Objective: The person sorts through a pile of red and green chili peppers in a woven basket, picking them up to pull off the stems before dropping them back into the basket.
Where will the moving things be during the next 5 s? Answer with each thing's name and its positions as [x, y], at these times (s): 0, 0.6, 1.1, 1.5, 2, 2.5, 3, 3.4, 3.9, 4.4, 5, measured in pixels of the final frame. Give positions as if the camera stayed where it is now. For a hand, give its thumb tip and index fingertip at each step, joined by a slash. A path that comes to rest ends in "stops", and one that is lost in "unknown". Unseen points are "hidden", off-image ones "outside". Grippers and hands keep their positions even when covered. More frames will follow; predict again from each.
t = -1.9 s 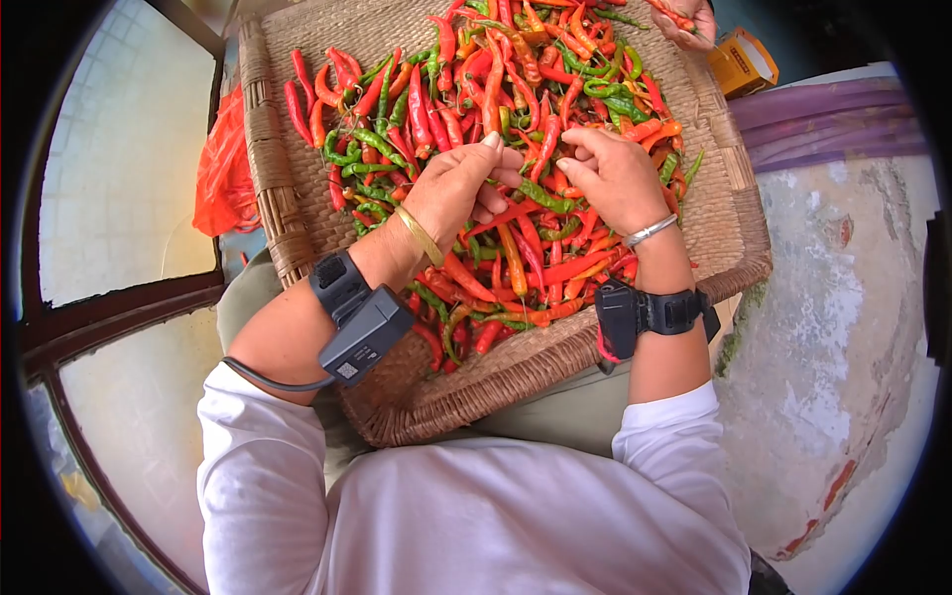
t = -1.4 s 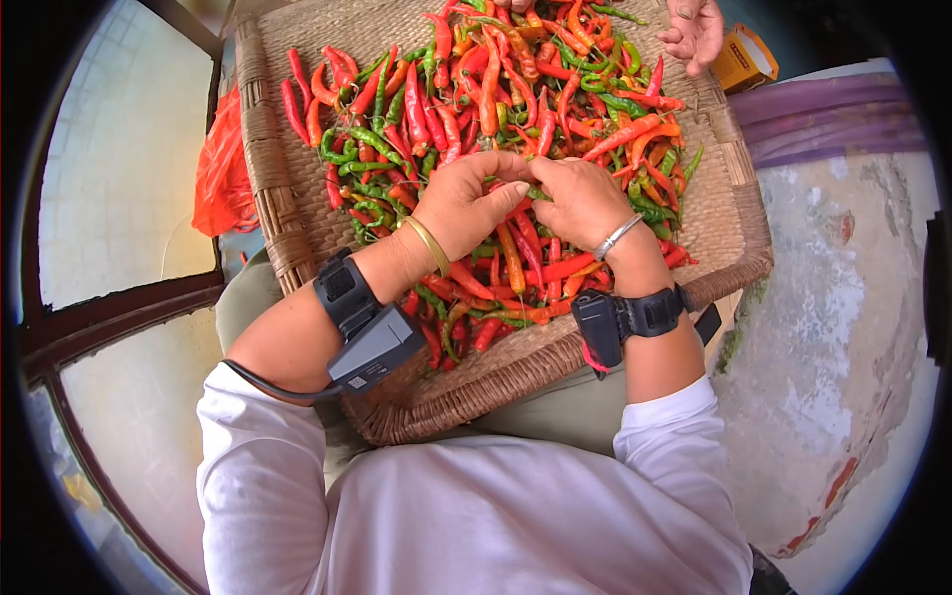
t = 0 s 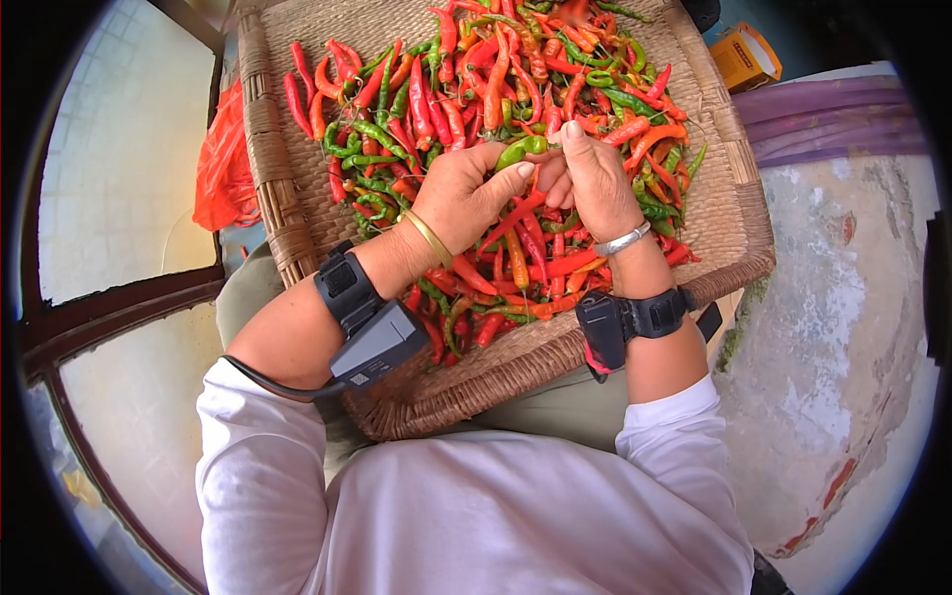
light green chili pepper: [519, 152] [526, 159] [514, 147] [514, 152] [496, 126] [512, 158] [501, 146] [523, 176] [521, 183] [550, 158] [684, 48]
long red chili pepper: [513, 219] [508, 229] [551, 168] [552, 162] [499, 193] [532, 218] [533, 193] [532, 218] [519, 227] [521, 226] [518, 213]
left hand: [526, 168]/[531, 170] [528, 180]/[527, 175] [524, 168]/[522, 159] [529, 170]/[534, 188] [508, 141]/[522, 168] [534, 177]/[536, 191] [525, 158]/[525, 178] [544, 204]/[538, 205] [537, 210]/[526, 200] [528, 223]/[514, 223] [527, 205]/[515, 212]
right hand: [580, 116]/[536, 155] [513, 257]/[519, 224] [536, 185]/[553, 182] [529, 162]/[545, 147] [525, 185]/[513, 156] [532, 156]/[530, 149] [540, 146]/[523, 140] [562, 140]/[536, 150] [545, 168]/[536, 156] [595, 131]/[592, 145] [665, 76]/[654, 58]

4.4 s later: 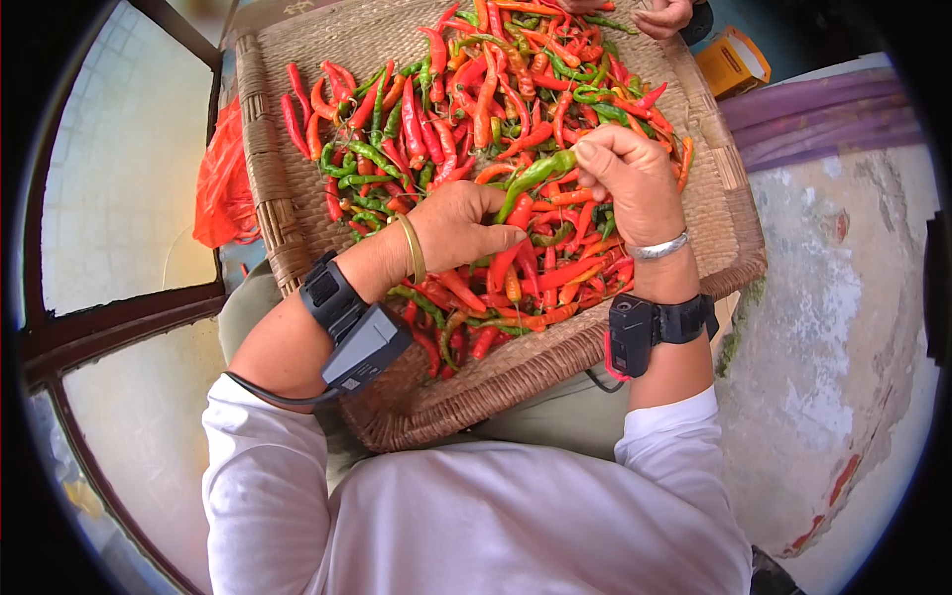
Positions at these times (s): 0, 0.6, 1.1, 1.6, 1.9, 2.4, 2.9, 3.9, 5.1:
light green chili pepper: [535, 174] [665, 58] hidden hidden hidden hidden hidden hidden hidden
orange-red chili pepper: hidden [587, 192] [587, 192] [587, 192] [566, 197] [558, 187] [512, 187] [494, 171] [501, 198]
left hand: [517, 237]/[504, 238] [516, 220]/[505, 228] [523, 228]/[519, 224] [507, 183]/[506, 179] [506, 188]/[506, 183] [510, 200]/[507, 196] [525, 211]/[528, 189] [510, 182]/[511, 185] [517, 216]/[509, 214]
right hand: [577, 147]/[575, 161] [646, 88]/[636, 71] [532, 172]/[525, 182] [627, 103]/[621, 87] [574, 193]/[582, 184] [562, 196]/[570, 186] [519, 172]/[513, 182] [550, 212]/[556, 193] [553, 233]/[558, 215]

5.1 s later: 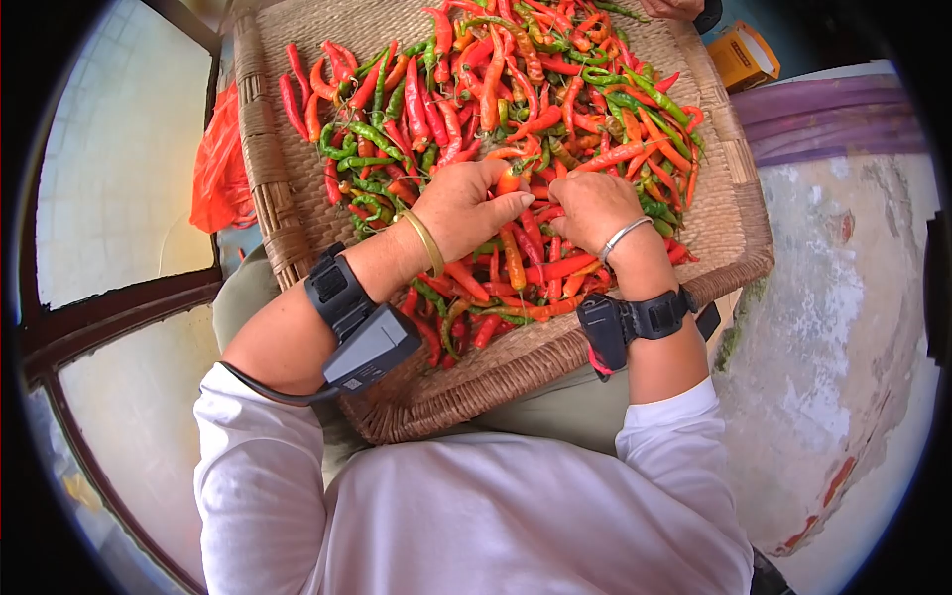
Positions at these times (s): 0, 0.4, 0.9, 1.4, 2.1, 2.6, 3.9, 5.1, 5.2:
orange-red chili pepper: [509, 183] [510, 193] [511, 198] [516, 216] [473, 153] [481, 161] [481, 167] [479, 154] [479, 156]
curved red chili pepper: [540, 192] [539, 189] [528, 179] [511, 189] [498, 146] [504, 157] [500, 156] [506, 154] [508, 154]
left hand: [525, 202]/[516, 200] [527, 209]/[520, 208] [534, 218]/[520, 209] [542, 241]/[529, 247] [511, 154]/[516, 165] [499, 140]/[507, 161] [491, 134]/[494, 162] [514, 156]/[512, 163] [515, 160]/[511, 168]
right hand: [560, 221]/[566, 202] [540, 200]/[551, 193] [528, 188]/[531, 193] [518, 177]/[528, 181] [510, 183]/[509, 155] [520, 194]/[536, 182] [510, 203]/[533, 202] [500, 198]/[510, 199] [510, 197]/[509, 193]

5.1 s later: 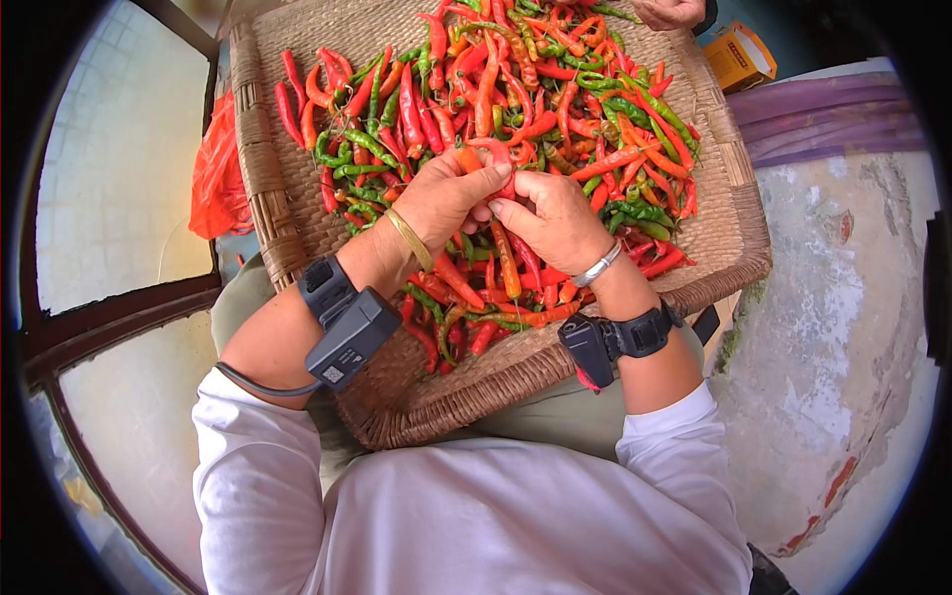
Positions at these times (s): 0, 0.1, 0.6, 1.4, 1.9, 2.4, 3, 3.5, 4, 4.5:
orange-red chili pepper: [472, 162] [472, 164] [474, 162] [489, 154] [530, 125] [636, 3] hidden hidden hidden hidden
curved red chili pepper: [500, 161] [501, 161] [514, 155] [517, 145] [558, 118] [679, 10] hidden hidden hidden hidden
plump red chili pepper: hidden hidden hidden hidden hidden hidden [503, 159] [574, 154] hidden hidden
left hand: [507, 163]/[506, 170] [508, 167]/[504, 175] [508, 162]/[510, 170] [508, 169]/[512, 185] [523, 189]/[528, 192] [521, 200]/[518, 192] [513, 168]/[508, 141] [535, 216]/[524, 216] [521, 201]/[524, 189] [523, 217]/[525, 203]
right hand: [494, 206]/[504, 206] [504, 204]/[503, 200] [512, 190]/[525, 184] [523, 176]/[535, 170] [555, 156]/[566, 141] [653, 42]/[681, 16] [550, 129]/[563, 121] [604, 115]/[591, 135] [631, 150]/[647, 116] [600, 189]/[610, 174]

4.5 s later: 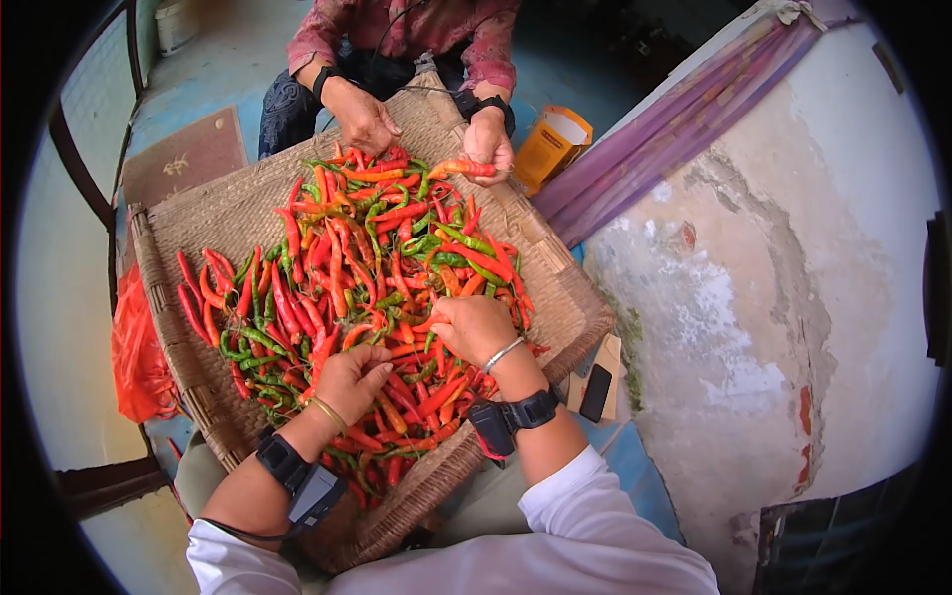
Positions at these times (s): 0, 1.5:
slender red chili pepper: [430, 324] [399, 350]
left hand: [386, 372]/[386, 360] [389, 365]/[389, 332]
right hand: [437, 330]/[442, 316] [421, 345]/[417, 338]

